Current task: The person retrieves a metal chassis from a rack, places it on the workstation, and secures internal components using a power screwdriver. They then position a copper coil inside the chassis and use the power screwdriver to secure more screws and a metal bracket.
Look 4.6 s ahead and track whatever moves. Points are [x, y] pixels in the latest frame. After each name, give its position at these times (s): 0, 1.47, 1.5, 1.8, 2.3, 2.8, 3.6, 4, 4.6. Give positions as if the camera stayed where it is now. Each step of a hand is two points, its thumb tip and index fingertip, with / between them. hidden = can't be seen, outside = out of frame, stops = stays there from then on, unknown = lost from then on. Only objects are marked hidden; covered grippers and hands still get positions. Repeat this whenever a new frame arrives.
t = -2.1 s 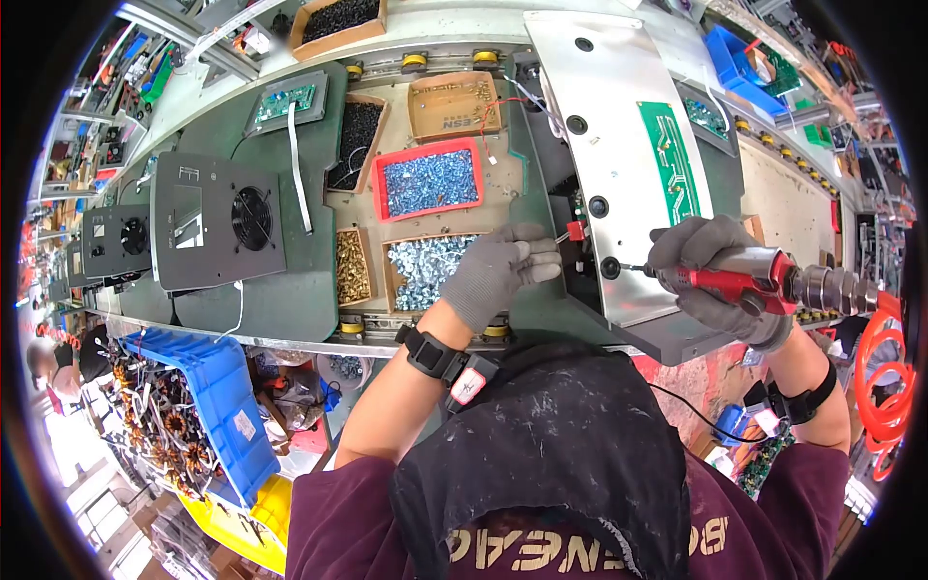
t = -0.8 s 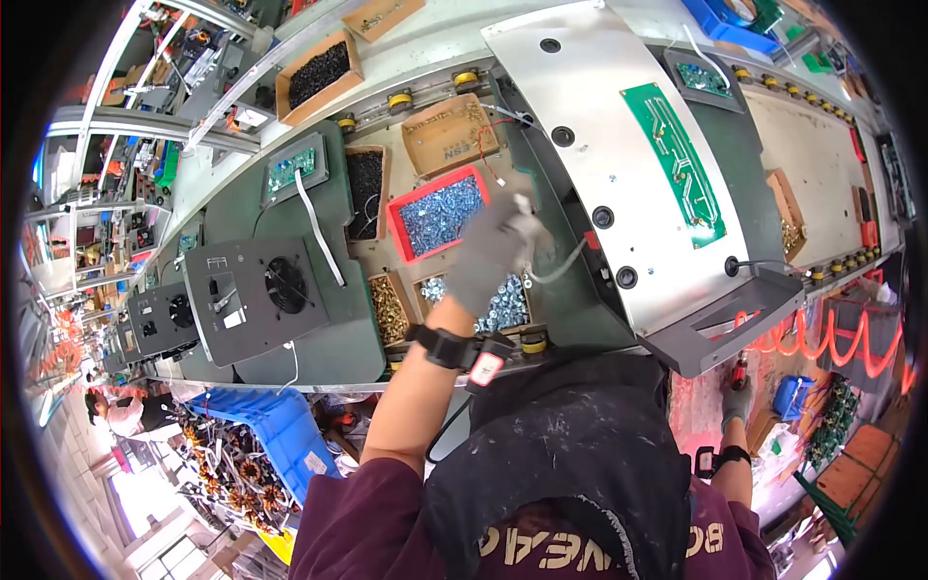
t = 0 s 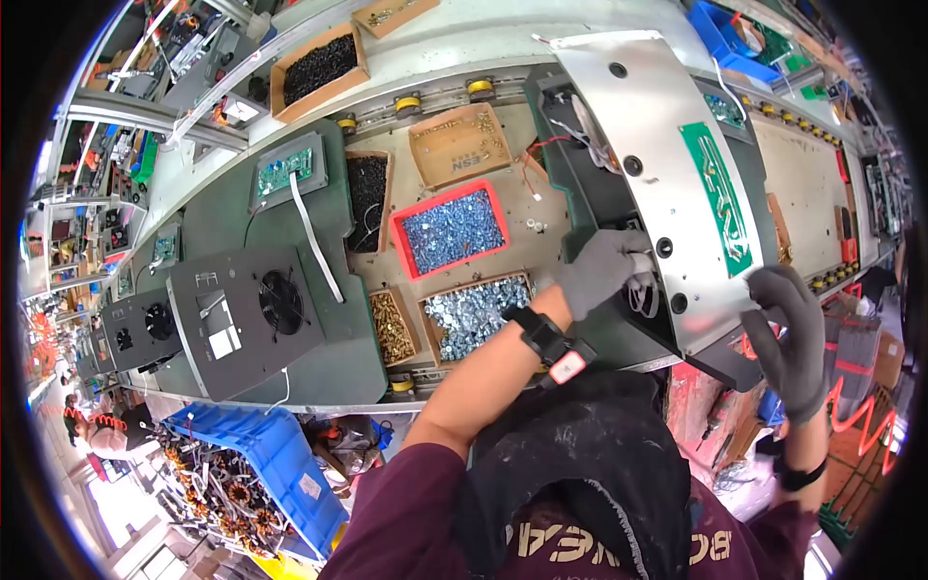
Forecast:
chassis with silver panel and green circuit board: [670, 196] [670, 196] [670, 196] [670, 196] [670, 196] [670, 196] [670, 196] [746, 183] [801, 198]
dark metal chassis with fan: [246, 319] [246, 319] [246, 319] [246, 319] [246, 319] [246, 319] [246, 319] [245, 319] [296, 305]
dark green conveyor pallet: [609, 333] [609, 333] [609, 333] [609, 333] [609, 333] [609, 333] [609, 333] [687, 258] [758, 259]
dark green conveyor pallet: [304, 261] [304, 261] [304, 261] [304, 261] [304, 261] [304, 261] [304, 261] [280, 250] [348, 233]
control panel with circuit board and ribbon cable: [287, 170] [287, 170] [287, 170] [287, 170] [287, 170] [287, 170] [287, 170] [284, 173] [339, 148]
control panel with circuit board and ribbon cable: [725, 110] [725, 110] [725, 110] [725, 110] [725, 110] [725, 110] [761, 115] [780, 119] hidden
left hand: [653, 258]/[661, 255] [601, 35]/[602, 35] [602, 37]/[603, 36] [612, 26]/[615, 26] [692, 92]/[695, 86] [688, 89]/[694, 83] [601, 118]/[595, 98] [356, 352]/[326, 358] [423, 357]/[387, 356]
right hand: [757, 314]/[756, 287] [806, 161]/[805, 147] [807, 161]/[807, 146] [811, 118]/[807, 105] [740, 100]/[735, 85] [726, 93]/[722, 76] [754, 70]/[746, 59] [750, 355]/[740, 314] [805, 287]/[803, 278]

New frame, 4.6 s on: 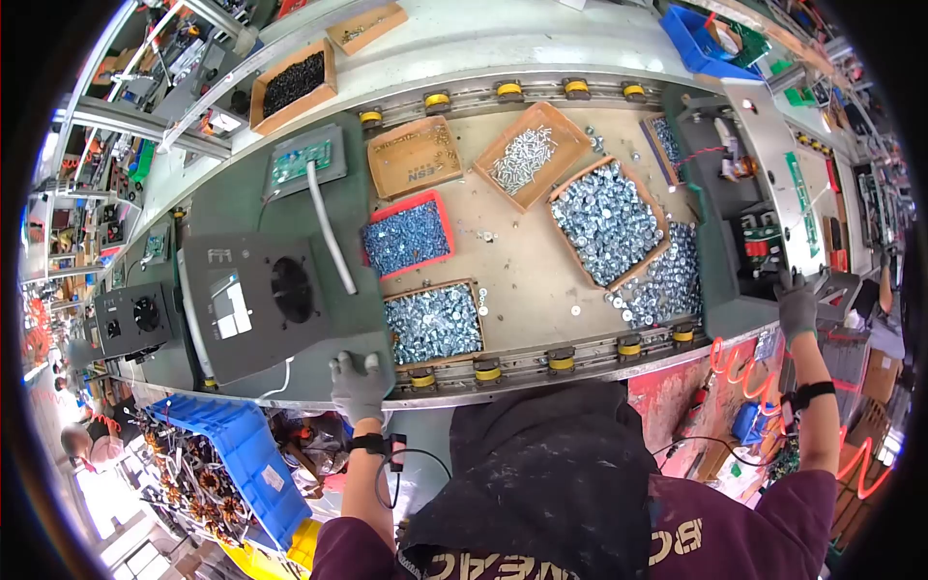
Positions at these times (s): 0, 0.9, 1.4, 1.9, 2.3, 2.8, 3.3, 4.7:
dark metal chassis with fan: [254, 302] [471, 278] [466, 274] [455, 285] stops
dark green conveyor pallet: [725, 268] [822, 233] hidden hidden hidden hidden hidden hidden
dark green conveyor pallet: [312, 239] [409, 203] stops
control panel with circuit board and ribbon cable: [304, 161] [511, 109] stops
red wire with white connector: hidden hidden hidden hidden [230, 239] [238, 260] [262, 315] [237, 371]
left hand: [369, 358]/[338, 355] [538, 383]/[538, 364] [351, 388]/[354, 377] [233, 264]/[227, 268] [210, 243]/[218, 246] [185, 306]/[206, 310] [193, 361]/[206, 371] [141, 552]/[141, 548]
right hand: [779, 298]/[777, 288] [633, 248]/[634, 245] [653, 261]/[655, 254] [677, 370]/[683, 358] [670, 445]/[690, 432] [255, 356]/[253, 330] [245, 381]/[219, 363] [252, 350]/[238, 338]

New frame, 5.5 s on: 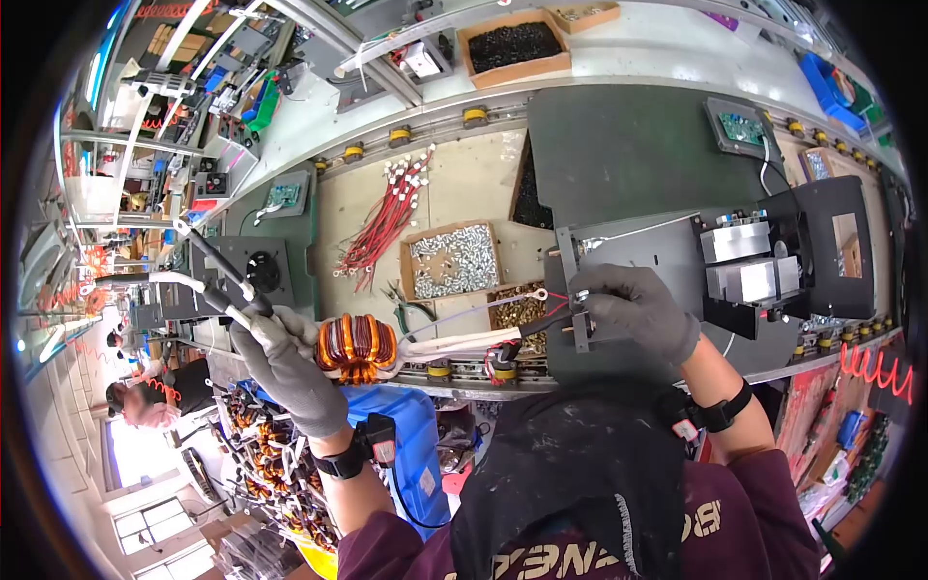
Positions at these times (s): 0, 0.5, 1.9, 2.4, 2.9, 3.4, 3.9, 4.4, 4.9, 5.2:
red wire with white connector: [548, 307] [536, 306] [558, 315] [615, 382] stops
copper coil with leads: [357, 349] [357, 340] [459, 299] [586, 335] [606, 305] [650, 310] [647, 321] [655, 324] [662, 330] [659, 334]
left hand: [256, 315]/[268, 305] [246, 320]/[255, 312] [384, 256]/[386, 265] [547, 274]/[533, 262] [580, 232]/[566, 227] [663, 240]/[640, 231] [660, 252]/[637, 245] [671, 262]/[644, 250] [683, 275]/[654, 257] [681, 279]/[650, 261]
right hand: [597, 301]/[578, 289] [587, 306]/[574, 297] [604, 322]/[600, 303] [669, 372]/[667, 358] [657, 382]/[649, 366] [651, 391]/[645, 379] [648, 389]/[643, 380] [650, 390]/[643, 384] [641, 381]/[640, 379] [653, 375]/[647, 377]

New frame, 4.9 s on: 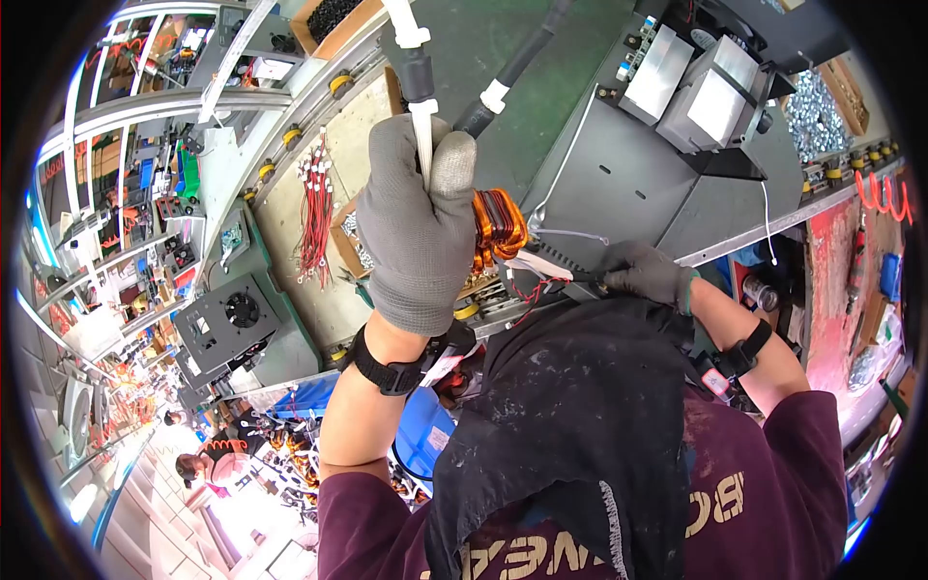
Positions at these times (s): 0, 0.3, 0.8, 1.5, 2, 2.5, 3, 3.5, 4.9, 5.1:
dark metal chassis with fan: [667, 141] [667, 141] [667, 141] [667, 141] [667, 141] [667, 141] [667, 141] [697, 116] [595, 66] [595, 66]
red wire with white connector: [534, 297] [534, 297] [534, 297] [534, 297] [534, 297] [631, 264] [721, 231] [535, 175] stops
copper coil with leads: [493, 226] [490, 234] [507, 223] [626, 172] [654, 182] [657, 193] [668, 198] [666, 200] [576, 135] [576, 135]
left hand: [477, 141]/[438, 139] [473, 148]/[436, 147] [506, 123]/[464, 110] [576, 127]/[546, 79] [635, 175]/[650, 151] [643, 162]/[646, 151] [647, 183]/[652, 173] [650, 189]/[650, 178] [411, 211]/[407, 209] [401, 220]/[401, 213]
right hand: [601, 277]/[605, 274] [611, 266]/[612, 268] [612, 248]/[610, 215] [652, 206]/[656, 219] [733, 240]/[736, 213] [603, 397]/[576, 376] [681, 280]/[673, 286] [811, 167]/[802, 130] [828, 214]/[824, 195] [812, 270]/[811, 261]

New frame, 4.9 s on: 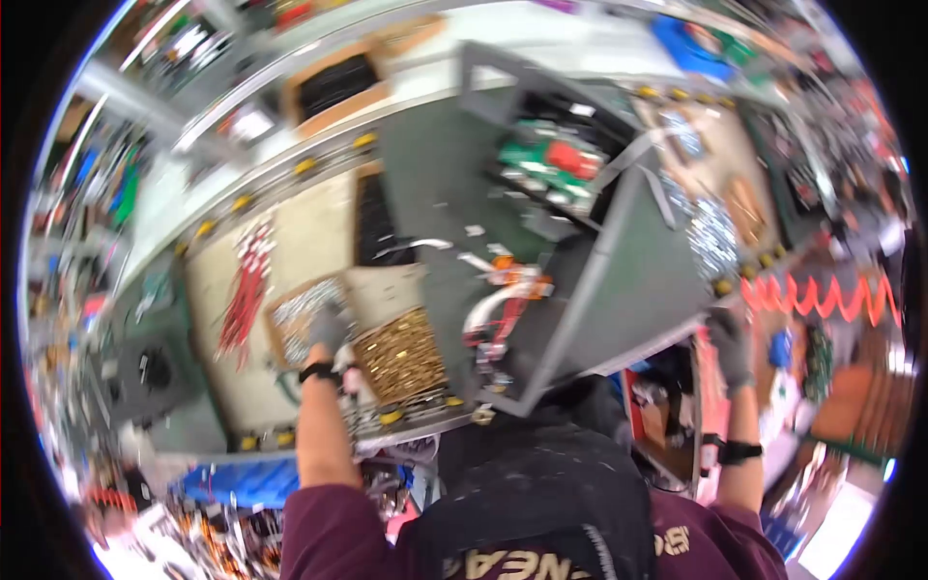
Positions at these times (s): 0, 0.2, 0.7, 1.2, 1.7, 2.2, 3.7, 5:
red pneumatic screwdriver: [749, 348] [749, 348] [745, 336] [721, 309] [536, 412] [632, 375] [620, 342] [621, 321]
copper coil with leads: [519, 278] [519, 278] [519, 278] [519, 278] [519, 278] [519, 278] [526, 288] [534, 290]
left hand: [346, 314]/[340, 311] [334, 321]/[333, 313] [303, 357]/[306, 355] [402, 326]/[413, 305] [416, 331]/[439, 348] [445, 299]/[457, 310] [511, 292]/[517, 265] [520, 287]/[522, 264]
right hand: [712, 326]/[710, 313] [699, 367]/[697, 361] [734, 365]/[731, 350] [715, 327]/[721, 293] [539, 430]/[549, 369] [628, 416]/[600, 368] [611, 386]/[621, 335] [613, 355]/[633, 308]

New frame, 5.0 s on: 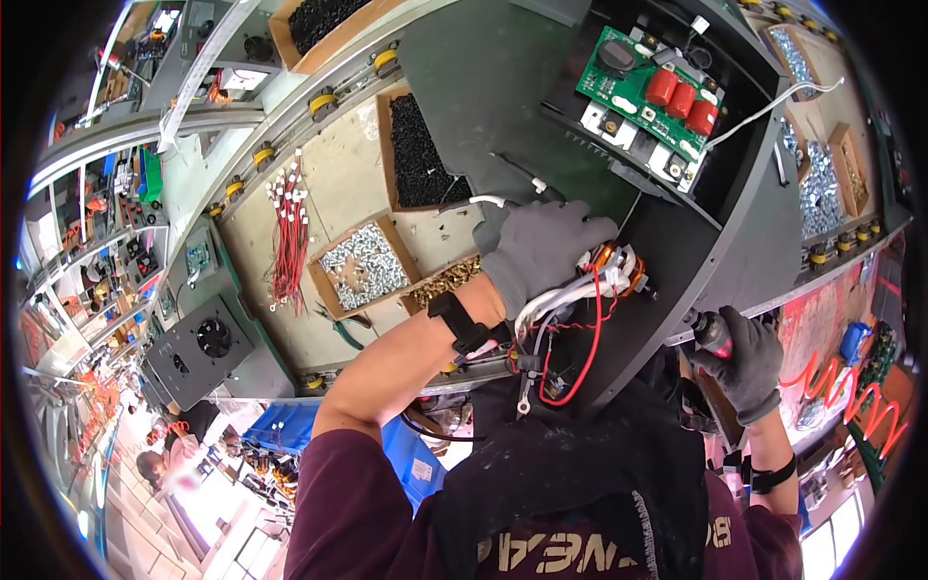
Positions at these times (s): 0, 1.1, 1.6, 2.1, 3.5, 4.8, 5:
red pneumatic screwdriver: [710, 333] [661, 474] [721, 357] [687, 330] [692, 315] hidden hidden
copper coil with leads: [613, 270] [660, 413] [667, 302] hidden hidden [608, 268] [608, 268]
left hand: [595, 266]/[601, 234] [578, 461]/[585, 439] [642, 332]/[683, 274] [599, 272]/[592, 256] [604, 277]/[603, 245] [513, 372]/[521, 338] [517, 386]/[525, 335]
right hand: [692, 361]/[728, 307] [634, 507]/[678, 451] [698, 404]/[727, 348] [679, 370]/[698, 319] [690, 348]/[710, 313] [843, 282]/[858, 274] unknown

